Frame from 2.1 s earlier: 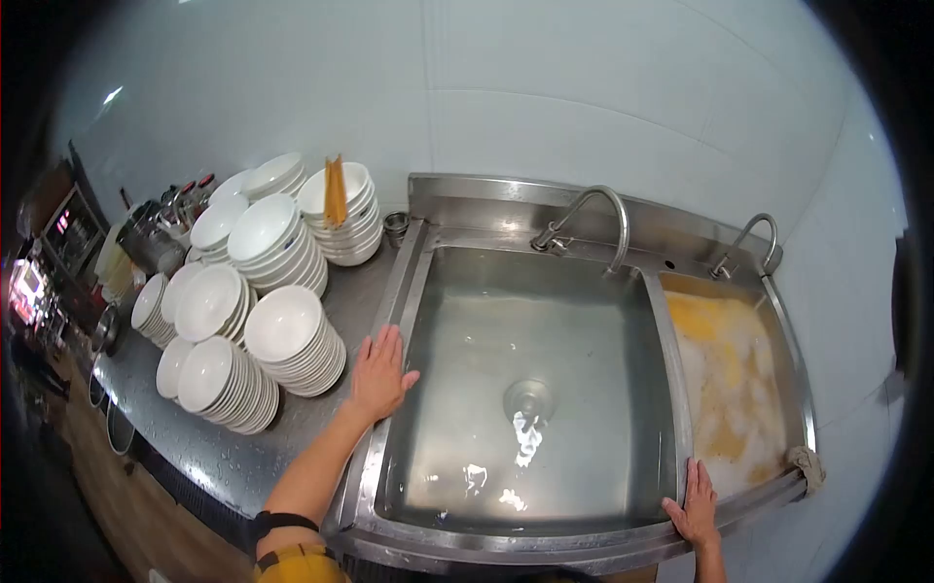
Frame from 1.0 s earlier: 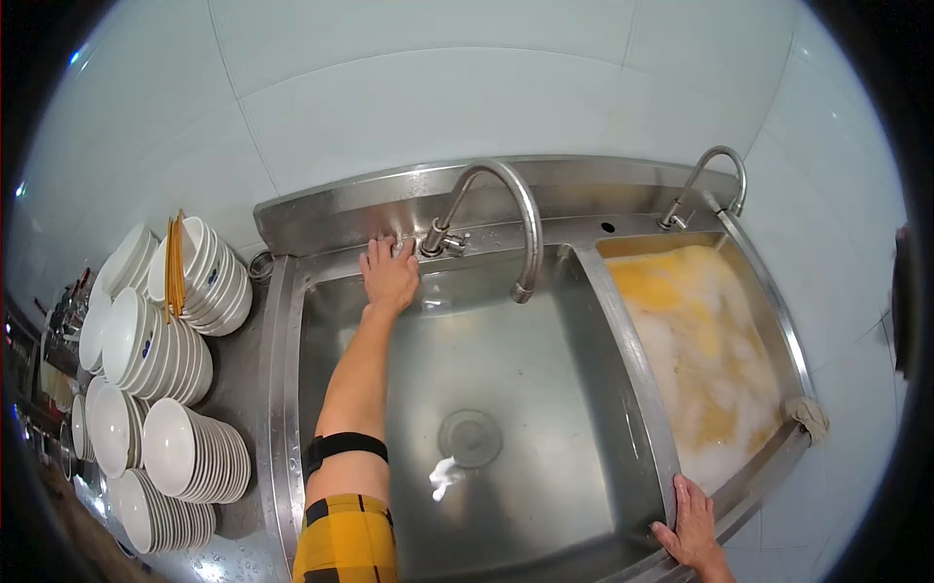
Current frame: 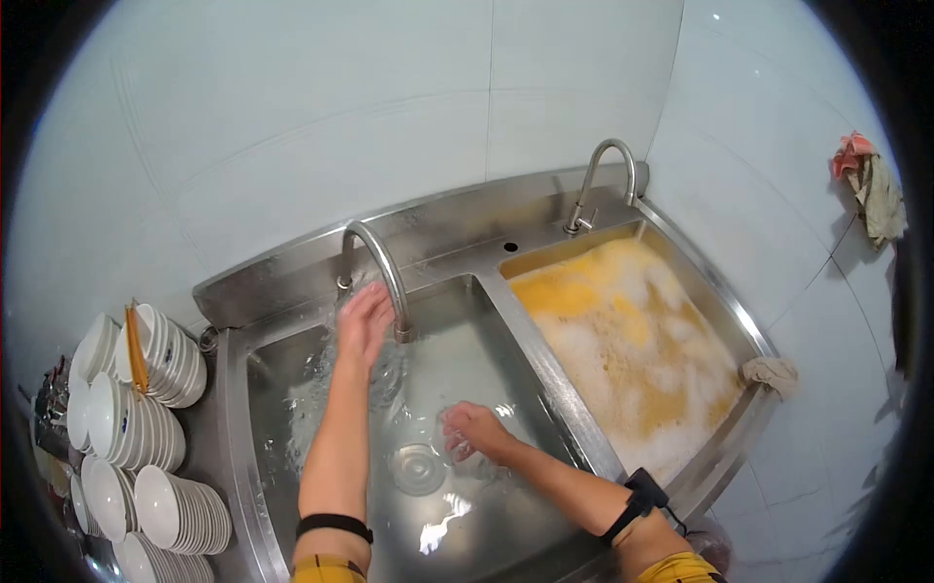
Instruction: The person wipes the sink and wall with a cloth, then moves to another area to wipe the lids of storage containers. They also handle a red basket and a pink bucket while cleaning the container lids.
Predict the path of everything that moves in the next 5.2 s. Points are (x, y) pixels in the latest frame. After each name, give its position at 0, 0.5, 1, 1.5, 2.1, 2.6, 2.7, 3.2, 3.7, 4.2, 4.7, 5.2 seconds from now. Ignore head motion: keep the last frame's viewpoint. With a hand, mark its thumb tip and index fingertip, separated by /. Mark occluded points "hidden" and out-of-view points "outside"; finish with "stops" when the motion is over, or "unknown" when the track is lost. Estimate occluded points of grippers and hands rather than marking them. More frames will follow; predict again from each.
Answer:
beige cleaning cloth: (772, 375) (772, 375) (772, 375) (772, 375) (772, 375) (772, 375) (772, 375) (772, 375) (772, 375) (762, 370) (818, 316) (794, 396)
left hand: (371, 294)/(379, 282) (432, 283)/(408, 267) (460, 269)/(452, 259) (525, 272)/(523, 256) (587, 397)/(585, 368) (624, 541)/(642, 513) (616, 574)/(637, 549) outside/(507, 564) (610, 574)/(598, 545) (651, 533)/(616, 503) (653, 531)/(618, 517) (644, 531)/(605, 525)
right hand: (452, 419)/(447, 421) (563, 453)/(549, 420) (567, 453)/(553, 422) (573, 443)/(560, 414) (572, 443)/(601, 385) (648, 495)/(662, 456) (646, 511)/(665, 472) (637, 528)/(650, 496) (718, 457)/(733, 426) (775, 377)/(780, 369) (829, 321)/(832, 310) (797, 411)/(792, 394)

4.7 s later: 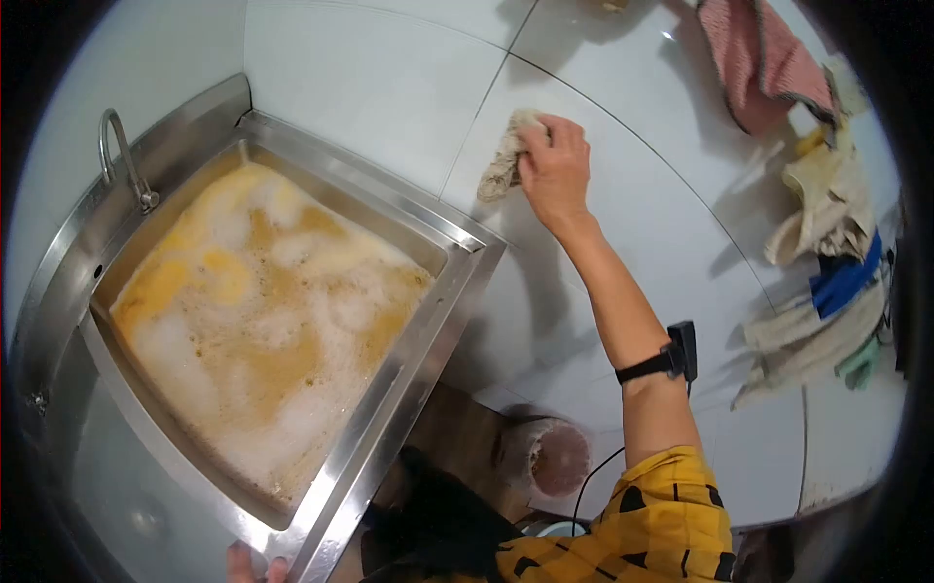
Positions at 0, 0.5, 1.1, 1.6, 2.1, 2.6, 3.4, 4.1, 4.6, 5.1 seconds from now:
beige cleaning cloth: (511, 153) (539, 268) (425, 153) (334, 110) (259, 88) (261, 123) (450, 280) (490, 328) hidden hidden
left hand: (280, 562)/(244, 545) (279, 559)/(249, 550) (267, 563)/(238, 545) (214, 471)/(167, 443) (205, 468)/(165, 435) (208, 468)/(169, 451) (237, 503)/(201, 464) (285, 545)/(252, 528) (296, 558)/(264, 541) outside
right hand: (531, 155)/(531, 134) (546, 290)/(526, 271) (423, 184)/(407, 170) (333, 116)/(319, 116) (253, 92)/(249, 83) (259, 131)/(255, 123) (461, 298)/(459, 282) (510, 325)/(507, 310) (413, 373)/(391, 363) outside/(275, 572)

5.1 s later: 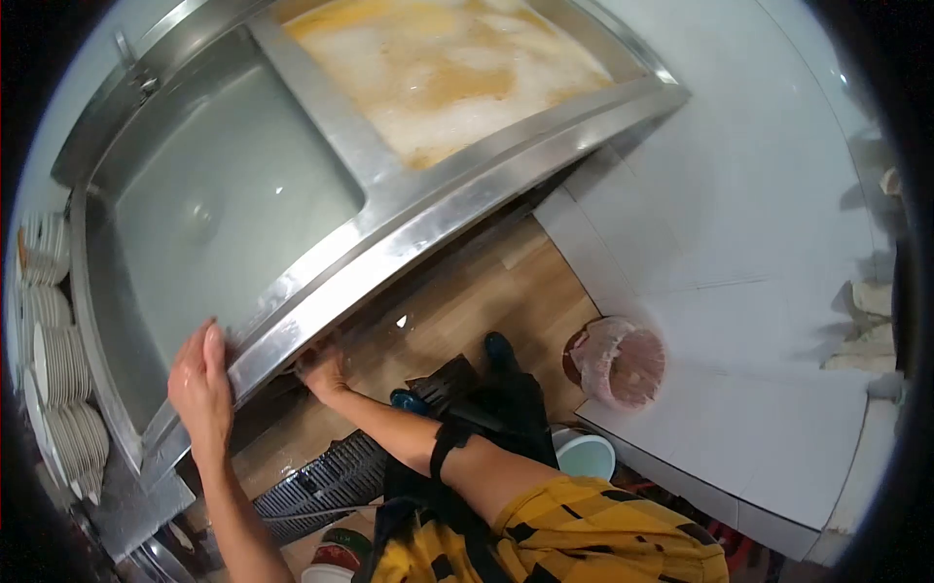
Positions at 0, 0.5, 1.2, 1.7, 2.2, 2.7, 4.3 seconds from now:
beige cleaning cloth: hidden hidden hidden hidden (440, 252) hidden (616, 130)
left hand: (207, 334)/(200, 325) (139, 426)/(141, 420) (143, 433)/(141, 426) (143, 430)/(143, 423) (144, 425)/(144, 420) (147, 411)/(150, 414) (159, 408)/(158, 406)
right hand: (305, 337)/(318, 319) (359, 321)/(355, 301) (269, 405)/(263, 391) (491, 231)/(494, 215) (457, 236)/(466, 215) (588, 136)/(584, 132) (534, 128)/(547, 135)

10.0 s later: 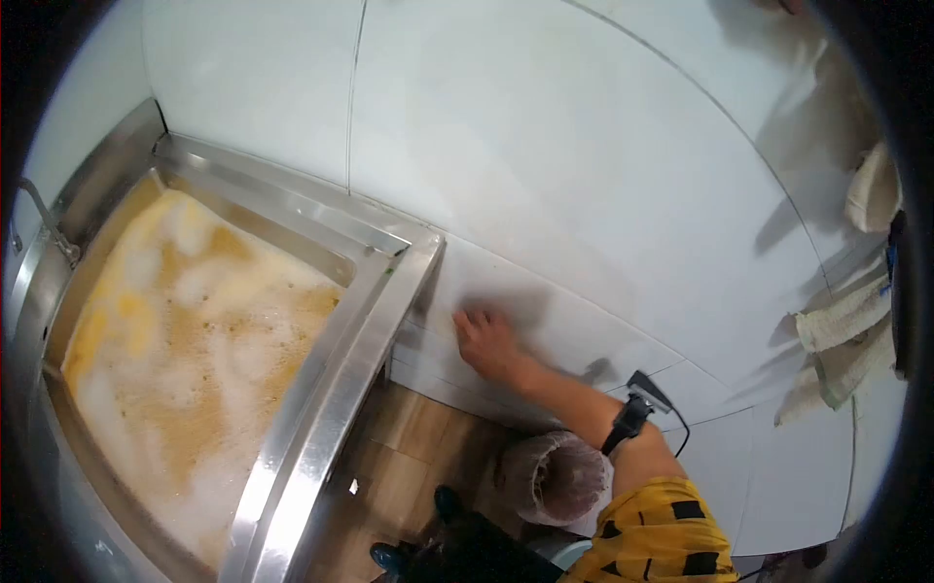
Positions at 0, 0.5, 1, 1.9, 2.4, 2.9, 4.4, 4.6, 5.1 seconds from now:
beige cleaning cloth: hidden (534, 435) (440, 258) outside hidden outside hidden hidden hidden

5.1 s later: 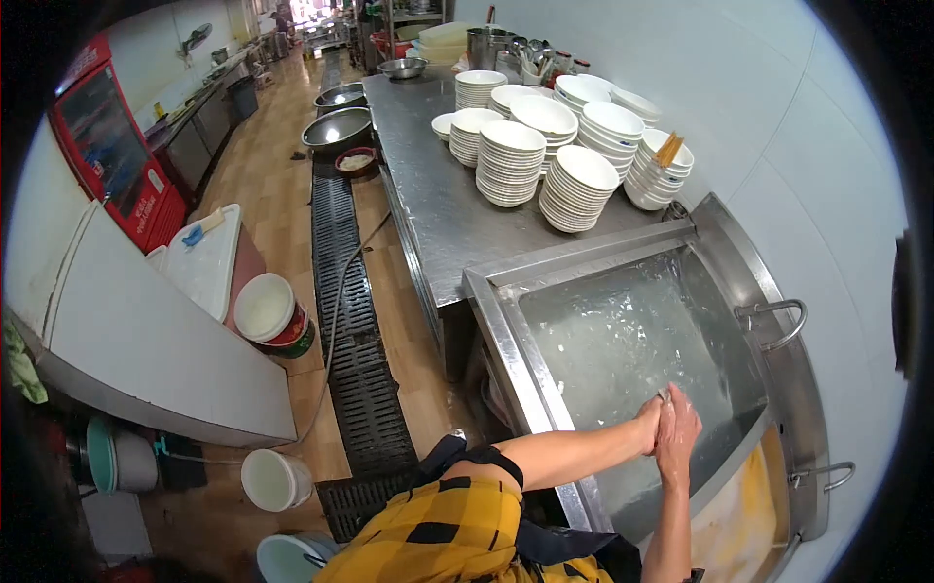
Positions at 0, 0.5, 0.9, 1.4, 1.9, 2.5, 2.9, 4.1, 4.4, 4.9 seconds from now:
beige cleaning cloth: (664, 396) (673, 406) (683, 417) (360, 241) (351, 213) (400, 234) (412, 204) (330, 160) (243, 178) (210, 281)
left hand: (669, 394)/(684, 404) (656, 430)/(665, 443) (661, 378)/(659, 408) (344, 233)/(355, 248) (248, 232)/(254, 237) (261, 273)/(266, 277) (274, 249)/(277, 256) (241, 204)/(245, 207) (239, 184)/(247, 186) (204, 282)/(207, 286)
right hand: (666, 409)/(673, 391) (667, 421)/(661, 424) (714, 393)/(691, 382) (346, 248)/(366, 245) (356, 201)/(362, 197) (399, 229)/(414, 227) (407, 202)/(418, 201) (327, 156)/(329, 159) (251, 174)/(244, 176) (229, 198)/(224, 201)

